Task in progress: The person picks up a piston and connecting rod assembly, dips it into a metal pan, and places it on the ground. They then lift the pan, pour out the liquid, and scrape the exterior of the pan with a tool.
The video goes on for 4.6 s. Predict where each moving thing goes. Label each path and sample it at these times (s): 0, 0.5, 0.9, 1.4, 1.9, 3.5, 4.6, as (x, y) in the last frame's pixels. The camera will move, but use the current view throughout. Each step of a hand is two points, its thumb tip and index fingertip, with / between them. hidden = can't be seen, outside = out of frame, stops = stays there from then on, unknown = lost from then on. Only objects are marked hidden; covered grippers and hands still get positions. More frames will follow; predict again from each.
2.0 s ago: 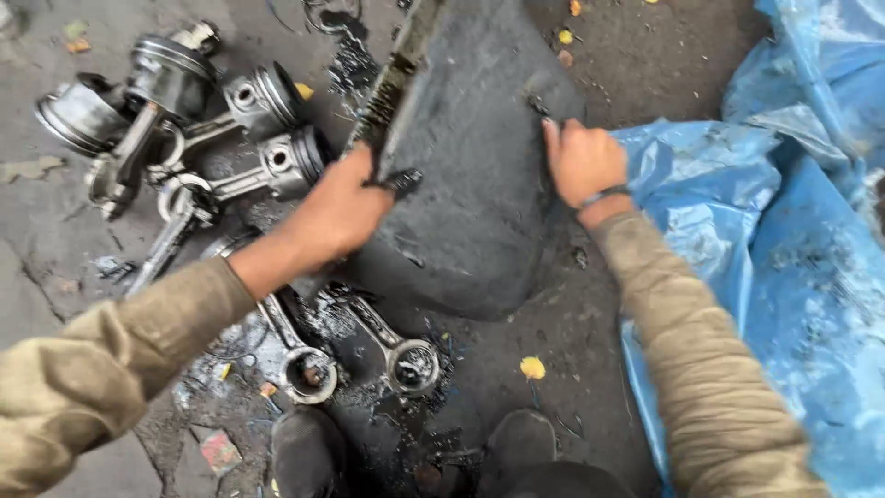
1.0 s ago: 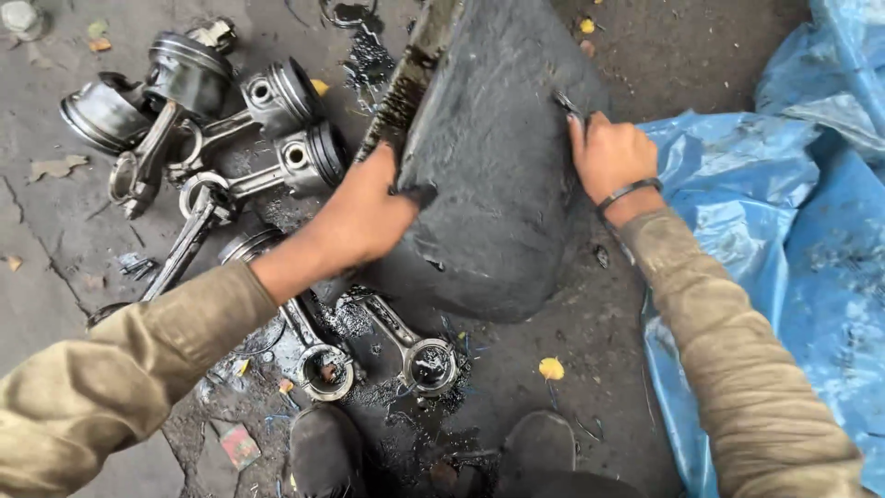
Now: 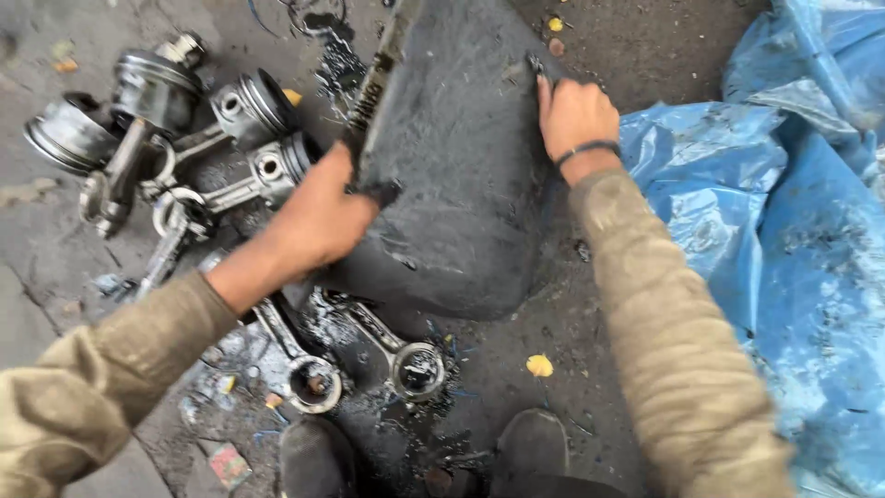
dark metal oil pan: (449, 152) (446, 156) (446, 154) (446, 160) (439, 152) (428, 140) (425, 133)
thin metal scraper tool: (539, 72) (527, 99) (539, 91) (515, 114) (513, 108) hidden (551, 26)
left hand: (392, 192)/(379, 149) (392, 195)/(374, 165) (392, 199)/(377, 176) (387, 196)/(374, 172) (387, 186)/(375, 157) (380, 196)/(364, 156) (396, 189)/(378, 162)
right hand: (532, 88)/(555, 113) (533, 100)/(559, 124) (541, 104)/(566, 126) (527, 109)/(551, 126) (520, 108)/(548, 126) outside outside

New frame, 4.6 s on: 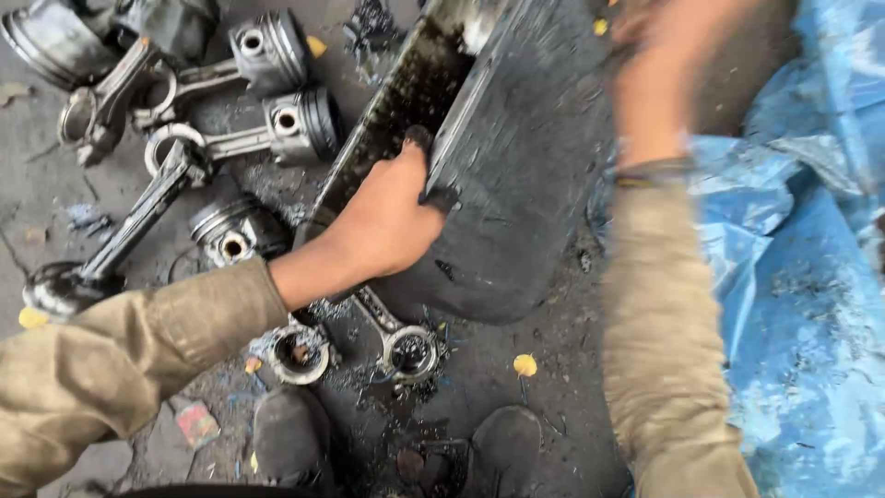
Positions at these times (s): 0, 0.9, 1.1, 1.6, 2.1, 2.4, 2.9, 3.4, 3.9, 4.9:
thin metal scraper tool: (615, 53) (648, 48) (657, 47) (662, 23) (600, 20) (613, 33) (641, 47) (661, 16) (613, 14) (610, 30)
left hand: (437, 198)/(419, 166) (449, 202)/(428, 161) (449, 205)/(427, 160) (447, 208)/(429, 168) (446, 202)/(430, 158) (436, 196)/(427, 153) (435, 196)/(424, 153) (437, 199)/(427, 154) (441, 198)/(430, 149) (448, 193)/(429, 139)

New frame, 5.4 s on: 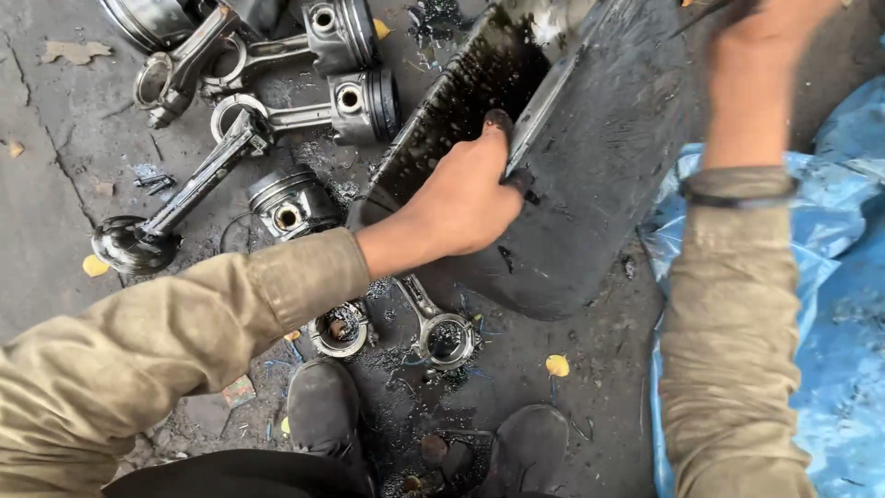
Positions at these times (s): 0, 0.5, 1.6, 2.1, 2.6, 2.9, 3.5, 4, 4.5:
dark metal oil pan: (532, 145) (547, 138) (519, 133) (521, 146) (535, 141) (544, 142) (545, 148) (554, 141) (539, 145)
thin metal scraper tool: (707, 22) (717, 17) hidden hidden (705, 51) (687, 81) (678, 99) (676, 77) (679, 87)

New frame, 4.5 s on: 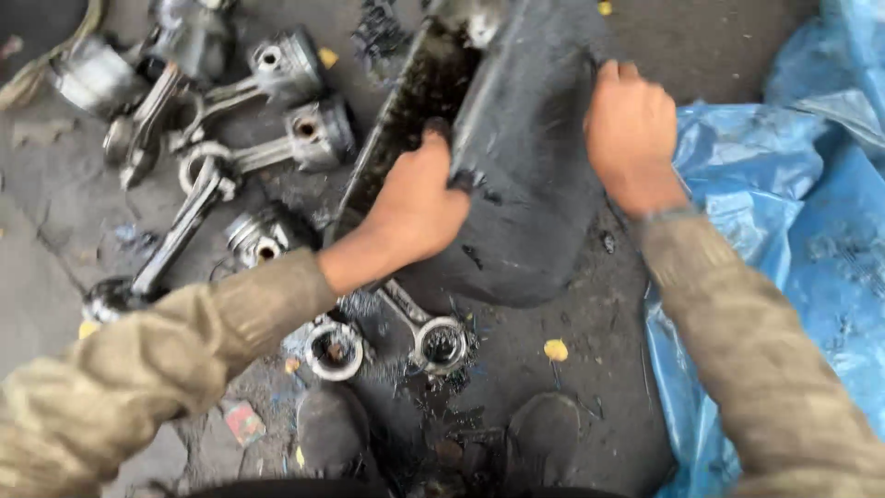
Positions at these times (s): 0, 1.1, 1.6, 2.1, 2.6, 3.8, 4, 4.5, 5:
dark metal oil pan: (477, 141) (480, 139) (468, 138) (460, 134) (457, 132) (456, 133) (464, 135) (456, 133) (456, 126)
thin metal scraper tool: (597, 64) (589, 63) (584, 67) (576, 59) (572, 61) (557, 41) (571, 35) (565, 76) (557, 71)
left hand: (450, 177)/(434, 135) (448, 197)/(428, 147) (446, 213)/(431, 150) (445, 217)/(427, 146) (449, 222)/(433, 152) (453, 232)/(434, 153) (458, 244)/(444, 164) (446, 237)/(440, 164) (449, 242)/(438, 172)
right hand: (600, 90)/(612, 63) (600, 98)/(603, 88) (593, 88)/(600, 87) (583, 98)/(588, 89) (584, 100)/(590, 89) (574, 62)/(578, 53) (593, 56)/(597, 51) (578, 112)/(584, 103) (575, 102)/(581, 92)

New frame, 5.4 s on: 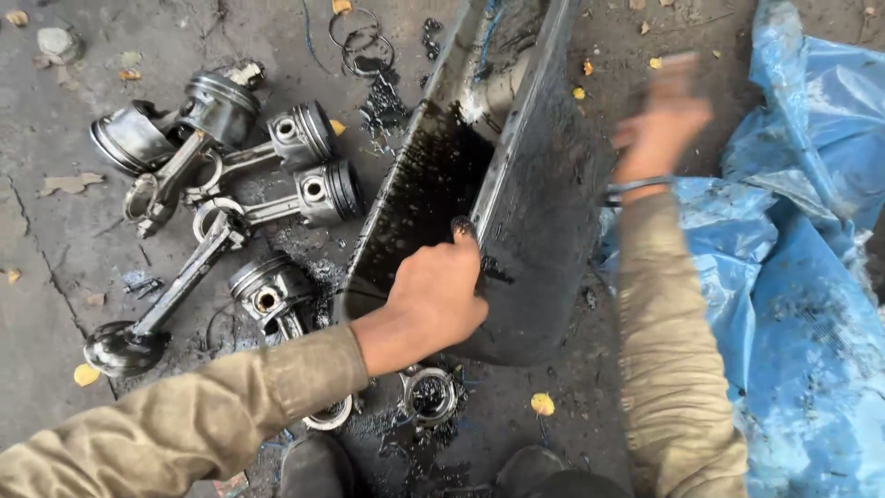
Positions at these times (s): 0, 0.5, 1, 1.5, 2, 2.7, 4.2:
thin metal scraper tool: (664, 66) (631, 31) (614, 57) (577, 37) (608, 59) (598, 50) (623, 97)
left hand: (464, 292)/(452, 226) (453, 297)/(439, 242) (467, 295)/(447, 235) (472, 297)/(453, 241) (465, 288)/(448, 250) (466, 293)/(445, 230) (470, 274)/(430, 229)
right hand: (671, 68)/(659, 90) outside/(665, 24) outside/(657, 19) (651, 2)/(658, 16) (642, 6)/(647, 16) outside/(643, 16) (707, 25)/(688, 45)

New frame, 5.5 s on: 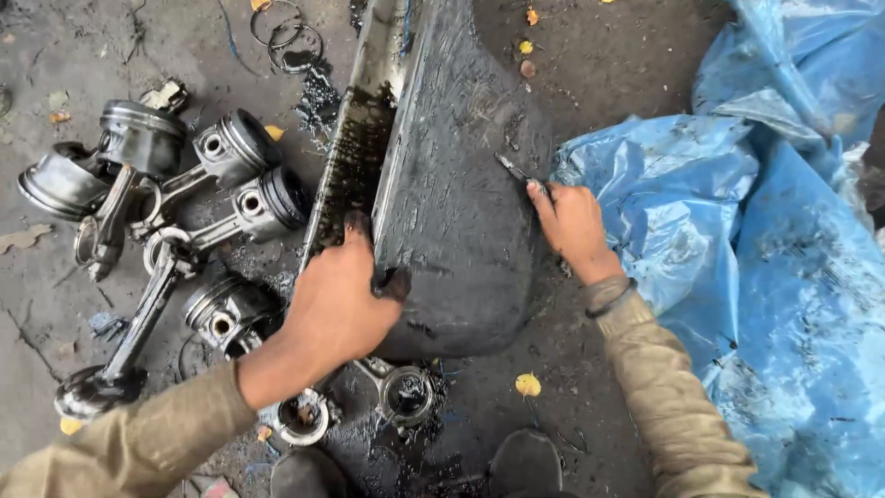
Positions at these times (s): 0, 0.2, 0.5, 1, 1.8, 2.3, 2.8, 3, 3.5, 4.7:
thin metal scraper tool: (520, 173) (530, 157) (571, 109) (522, 155) (561, 138) (492, 142) (470, 143) (528, 95) (502, 123) (561, 49)
left hand: (398, 285)/(355, 264) (400, 281)/(356, 268) (398, 276)/(357, 256) (396, 289)/(357, 272) (394, 288)/(349, 258) (403, 288)/(357, 253) (405, 275)/(360, 245) (407, 285)/(361, 251) (416, 285)/(369, 256) (409, 284)/(362, 252)
right hand: (530, 185)/(545, 201) (540, 166)/(555, 183) (576, 122)/(584, 156) (531, 162)/(553, 174) (567, 150)/(579, 178) (504, 151)/(528, 169) (481, 152)/(516, 168) (527, 100)/(559, 130) (516, 130)/(542, 158) (598, 6)/(564, 56)

